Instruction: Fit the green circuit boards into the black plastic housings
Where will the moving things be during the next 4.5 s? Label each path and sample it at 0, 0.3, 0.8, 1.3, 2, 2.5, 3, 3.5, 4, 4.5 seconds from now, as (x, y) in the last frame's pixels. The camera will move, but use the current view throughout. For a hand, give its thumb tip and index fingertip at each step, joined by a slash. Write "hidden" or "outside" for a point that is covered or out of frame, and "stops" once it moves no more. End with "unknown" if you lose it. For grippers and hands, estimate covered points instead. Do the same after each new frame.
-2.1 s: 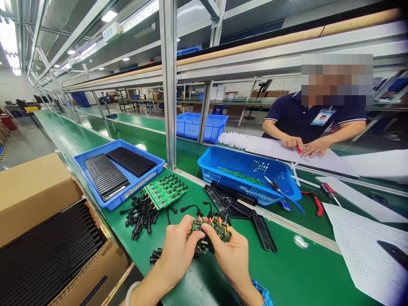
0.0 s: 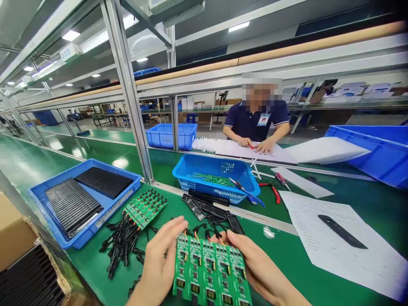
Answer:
bunch of green circuit boards with cables: (176, 243) (177, 241) (177, 241) (177, 241) (177, 241) (177, 241) (177, 241) (173, 237) (170, 233) (162, 216)
green circuit board panel with cables: (210, 270) (225, 289) (221, 289) (226, 282) (233, 284) (241, 293) (228, 300) (180, 254) (177, 239) (167, 221)
stack of green circuit board panels with cables: (145, 207) (145, 207) (145, 207) (145, 207) (145, 207) (145, 207) (145, 207) (145, 207) (145, 207) (138, 199)
left hand: (177, 241)/(192, 232) (208, 271)/(211, 262) (222, 289)/(214, 269) (231, 284)/(226, 266) (235, 289)/(230, 281) (229, 285)/(232, 290) outside/(203, 278) (147, 264)/(153, 246) (148, 221)/(150, 203) (141, 212)/(142, 198)
right hand: (224, 229)/(214, 240) (241, 254)/(226, 260) (231, 270)/(216, 265) (233, 267)/(224, 261) (233, 272)/(224, 268) (234, 281)/(229, 280) (210, 299)/(209, 292) (173, 246)/(164, 247) (168, 289)/(157, 253) (156, 261)/(146, 232)

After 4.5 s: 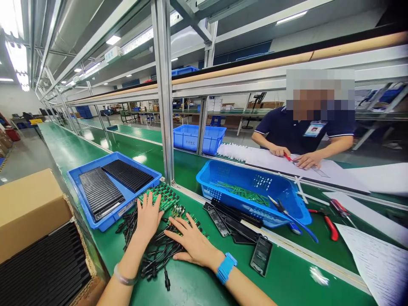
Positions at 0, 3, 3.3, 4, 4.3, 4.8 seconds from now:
narrow green circuit board with cable: hidden (276, 278) (266, 277) (252, 266) (254, 266) (257, 270)
black plastic housing: (261, 255) (268, 285) (258, 283) (245, 270) (246, 271) (249, 275)
left hand: (161, 211)/(163, 197) (271, 270)/(254, 244) (275, 273)/(247, 244) (265, 259)/(237, 234) (265, 263)/(240, 233) (266, 264)/(243, 235)

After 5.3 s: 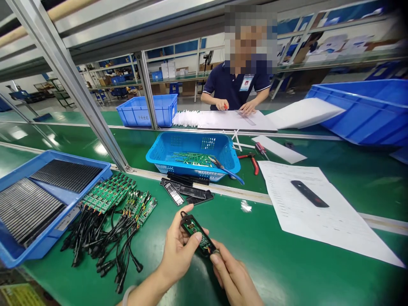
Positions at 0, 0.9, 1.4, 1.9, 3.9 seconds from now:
narrow green circuit board with cable: (199, 235) (201, 239) (204, 259) (210, 272) (266, 253)
black plastic housing: (198, 237) (200, 240) (207, 260) (212, 272) (265, 256)
left hand: (202, 232)/(191, 207) (205, 236)/(192, 209) (211, 259)/(208, 222) (216, 274)/(218, 231) (170, 213)/(180, 201)
right hand: (211, 252)/(202, 247) (215, 254)/(210, 257) (216, 256)/(209, 248) (224, 260)/(210, 252) unknown

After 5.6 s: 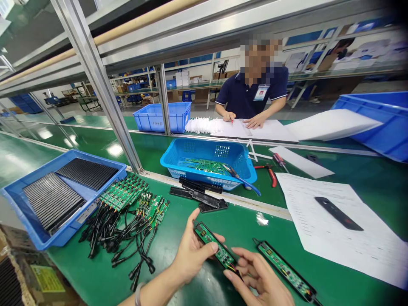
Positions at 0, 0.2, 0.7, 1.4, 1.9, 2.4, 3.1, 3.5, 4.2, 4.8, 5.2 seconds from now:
narrow green circuit board with cable: (217, 247) (215, 251) (208, 240) (208, 238) (207, 246) (218, 281) (214, 254) (218, 250) (280, 279) stops
black plastic housing: (215, 250) (214, 253) (207, 242) (207, 240) (208, 247) (220, 282) (216, 255) (219, 251) (279, 281) stops
black plastic housing: (206, 199) (206, 199) (206, 199) (206, 199) (206, 199) (206, 199) (206, 199) (206, 199) (206, 199) (199, 219) (207, 238)
black plastic housing: hidden hidden hidden hidden hidden hidden hidden hidden (188, 196) (216, 207) (225, 218)
left hand: (220, 245)/(197, 211) (223, 249)/(197, 214) (213, 236)/(197, 213) (213, 235)/(195, 209) (214, 243)/(200, 211) (222, 283)/(230, 242) (220, 253)/(206, 221) (219, 249)/(209, 223) (192, 232)/(195, 223) (194, 220)/(199, 217) (206, 225)/(214, 230)
right hand: (229, 269)/(228, 250) (222, 263)/(211, 254) (217, 270)/(220, 262) (225, 261)/(216, 262) (219, 265)/(218, 270) (233, 271)/(218, 260) (265, 216)/(264, 224) (221, 259)/(217, 237) unknown

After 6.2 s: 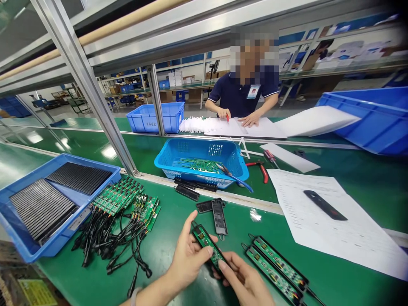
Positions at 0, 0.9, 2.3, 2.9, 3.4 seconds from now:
narrow green circuit board with cable: (208, 247) (204, 239) (204, 243) (208, 276) (208, 278)
black plastic housing: (207, 249) (203, 241) (203, 244) (210, 278) (210, 280)
left hand: (216, 247)/(194, 213) (205, 235)/(191, 217) (205, 239)/(194, 218) (216, 280)/(226, 246) (214, 282)/(226, 249)
right hand: (217, 261)/(215, 260) (221, 265)/(215, 267) (217, 259)/(217, 273) (222, 266)/(210, 252) (222, 266)/(214, 264)

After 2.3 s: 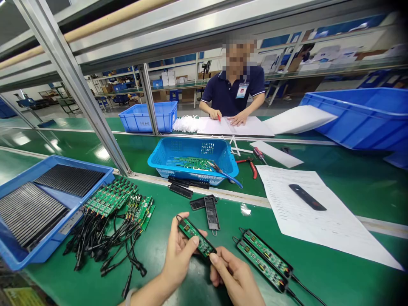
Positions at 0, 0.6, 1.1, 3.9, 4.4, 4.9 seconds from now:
narrow green circuit board with cable: (197, 239) (201, 271) (201, 273) hidden hidden (275, 272)
black plastic housing: (196, 241) (203, 273) (203, 274) hidden hidden (274, 274)
narrow green circuit board with cable: hidden hidden hidden hidden (136, 220) (170, 209)
left hand: (198, 235)/(187, 216) (208, 274)/(218, 241) (207, 276)/(218, 244) (189, 284)/(198, 258) (129, 238)/(134, 237) (168, 238)/(168, 240)
right hand: (209, 254)/(210, 268) (214, 260)/(203, 248) (214, 260)/(207, 259) unknown

